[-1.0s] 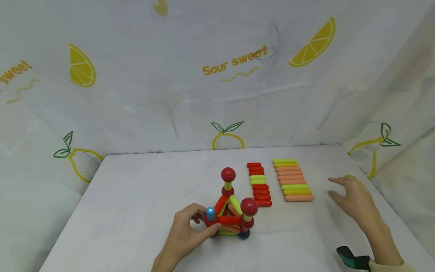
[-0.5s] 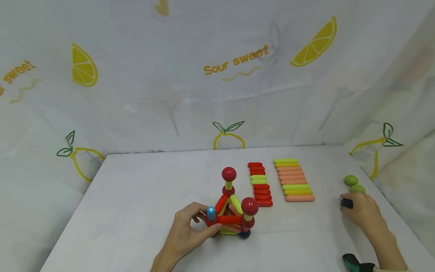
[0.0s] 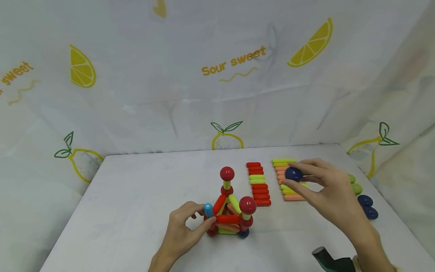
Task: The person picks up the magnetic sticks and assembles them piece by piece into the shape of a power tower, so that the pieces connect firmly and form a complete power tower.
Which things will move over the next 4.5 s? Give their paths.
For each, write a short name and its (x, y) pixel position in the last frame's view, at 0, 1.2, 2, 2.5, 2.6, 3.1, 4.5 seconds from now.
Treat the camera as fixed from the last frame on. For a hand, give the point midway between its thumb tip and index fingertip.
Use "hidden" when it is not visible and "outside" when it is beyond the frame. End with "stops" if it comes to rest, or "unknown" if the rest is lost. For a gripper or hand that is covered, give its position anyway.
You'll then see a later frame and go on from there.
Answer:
dark blue magnetic ball: (294, 175) (208, 203) stops
long peach magnetic stick: (294, 197) (294, 197) (295, 204) (289, 195) (285, 189) (240, 173) (226, 211)
right hand: (292, 179) (287, 185) (297, 206) (289, 197) (285, 191) (242, 178) (223, 212)

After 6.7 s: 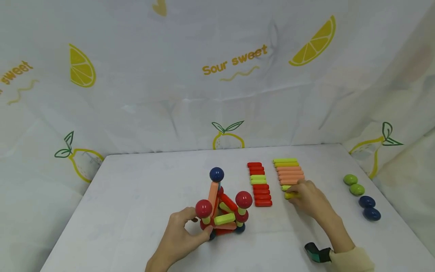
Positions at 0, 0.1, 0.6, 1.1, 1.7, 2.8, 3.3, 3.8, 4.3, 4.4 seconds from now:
magnetic stick and ball tower: (223, 212) (224, 212) (224, 212) (222, 213) (222, 213) (221, 212) (208, 204) (207, 197) stops
long peach magnetic stick: (213, 195) (214, 195) (215, 194) (215, 191) (215, 191) (213, 192) (206, 185) (210, 179) stops
long yellow magnetic stick: (292, 196) (292, 196) (267, 164) (220, 200) (219, 209) (223, 210) (196, 197) (197, 181) stops
left hand: (216, 223) (216, 222) (213, 211) (212, 207) (211, 206) (208, 205) (191, 182) (191, 169) (207, 198) (208, 203)
right hand: (294, 201) (294, 202) (267, 171) (221, 208) (220, 214) (241, 197) (252, 198) (269, 184) (293, 190) (295, 191)

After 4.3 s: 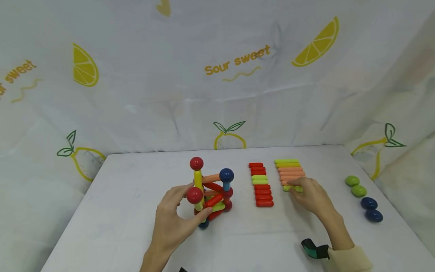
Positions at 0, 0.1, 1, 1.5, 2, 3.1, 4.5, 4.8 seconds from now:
magnetic stick and ball tower: (209, 196) (209, 196) (213, 204) (213, 207) (213, 207) (214, 206) (210, 209) (210, 207)
dark blue magnetic ball: (226, 175) (226, 175) (232, 196) (231, 195) hidden (232, 196) (201, 215) (196, 209)
long peach magnetic stick: (211, 178) (211, 178) (220, 189) (220, 189) (220, 189) (220, 189) (217, 207) (214, 205)
long yellow magnetic stick: (198, 181) (198, 181) (206, 188) (207, 186) (207, 184) (207, 184) (211, 192) (210, 189)
long lime green magnetic stick: (294, 188) (294, 188) (273, 169) (208, 190) (215, 203) (213, 205) (196, 199) (196, 190)
left hand: (208, 198) (210, 203) (203, 200) (204, 196) (204, 197) (205, 199) (195, 200) (188, 200)
right hand: (295, 191) (296, 192) (274, 172) (211, 192) (211, 207) (218, 194) (265, 211) (266, 210)

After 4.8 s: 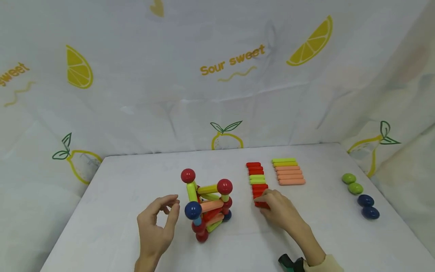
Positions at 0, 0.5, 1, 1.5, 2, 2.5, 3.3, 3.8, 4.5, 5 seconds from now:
magnetic stick and ball tower: (207, 207) (207, 206) (206, 207) (204, 210) (205, 210) (204, 210) (191, 211) (184, 206) (184, 206) (207, 210)
dark blue magnetic ball: (193, 210) (192, 209) (190, 209) (190, 208) (190, 208) (190, 208) (166, 205) (161, 184) (162, 182) (201, 179)
long peach magnetic stick: (212, 206) (212, 206) (212, 206) hidden hidden hidden (189, 218) hidden hidden hidden
long yellow magnetic stick: (207, 190) (207, 190) (207, 190) hidden hidden hidden (199, 200) (190, 202) (190, 202) (208, 217)
long lime green magnetic stick: (192, 193) (192, 193) (192, 193) (192, 193) (192, 193) (192, 193) (186, 195) (181, 189) (181, 189) (212, 198)
short red magnetic stick: (262, 205) (259, 197) (220, 184) (201, 200) (202, 202) (202, 202) (186, 208) (170, 197) (170, 196) (194, 195)
short red magnetic stick: (258, 196) (258, 196) (258, 196) (258, 196) (258, 196) (258, 196) (258, 196) (261, 198) (259, 201) (247, 178)
left hand: (185, 200) (201, 205) (200, 207) (198, 209) (198, 210) (201, 206) (175, 202) (164, 189) (189, 205) (216, 210)
right hand: (264, 209) (259, 200) (222, 188) (203, 206) (206, 205) (207, 206) (252, 188) (264, 200) (262, 204) (247, 184)

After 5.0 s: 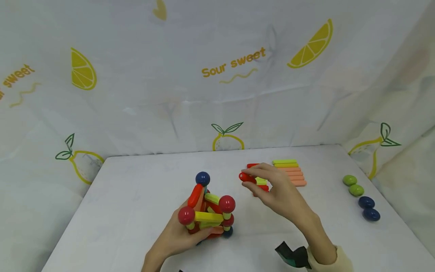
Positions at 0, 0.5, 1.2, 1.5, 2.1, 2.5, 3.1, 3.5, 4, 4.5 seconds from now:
dark blue magnetic ball: (203, 179) (209, 177) (209, 177) (209, 177) (211, 178) (212, 178) (217, 181) (216, 180) (214, 177) (214, 177)
long peach magnetic stick: hidden hidden hidden hidden (207, 196) (204, 196) (202, 193) (202, 190) (198, 192) (198, 192)
long yellow magnetic stick: (209, 217) (208, 216) hidden hidden (213, 217) (208, 217) (192, 212) hidden hidden hidden
short red magnetic stick: (195, 196) (201, 192) (201, 192) (201, 192) (201, 192) (199, 191) (199, 184) stops
short red magnetic stick: (247, 178) (216, 205) (209, 210) (211, 210) (212, 207) (206, 208) (193, 201) (189, 197) stops
short red magnetic stick: (260, 194) (260, 194) (260, 194) (260, 194) (260, 194) (259, 193) (253, 189) (222, 179) (203, 201) (204, 195)
left hand: (217, 211) (213, 206) (203, 212) (203, 211) (204, 206) (200, 203) (190, 188) (187, 183) (198, 196) (197, 195)
right hand: (247, 185) (210, 210) (208, 216) (208, 212) (256, 182) (262, 195) (254, 193) (229, 185) (213, 202) (212, 201)

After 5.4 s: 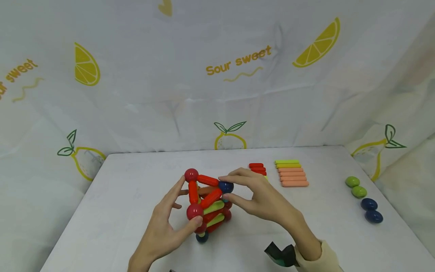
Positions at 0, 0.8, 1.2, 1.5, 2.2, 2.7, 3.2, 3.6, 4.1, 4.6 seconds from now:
magnetic stick and ball tower: (207, 206) (210, 204) (210, 203) (210, 203) (215, 202) stops
dark blue magnetic ball: (226, 185) (229, 196) (229, 196) (229, 196) (235, 196) stops
long peach magnetic stick: (207, 190) (215, 188) (215, 188) (215, 188) (220, 189) stops
short red magnetic stick: (208, 181) (218, 182) (218, 181) (218, 181) (223, 181) stops
short red magnetic stick: (193, 192) (198, 183) (198, 183) (198, 183) (204, 183) stops
short red magnetic stick: (264, 189) (264, 189) (261, 191) (241, 169) (213, 160) stops
short lime green magnetic stick: (261, 183) (261, 183) (261, 183) (261, 183) (261, 183) (261, 183) (261, 183) (261, 183) (258, 184) (250, 171)
left hand: (199, 196) (205, 201) (209, 206) (211, 207) (214, 206) stops
right hand: (227, 191) (259, 187) (265, 194) (245, 173) (217, 161) (216, 159) (218, 157) (256, 177) (264, 188) (255, 176)

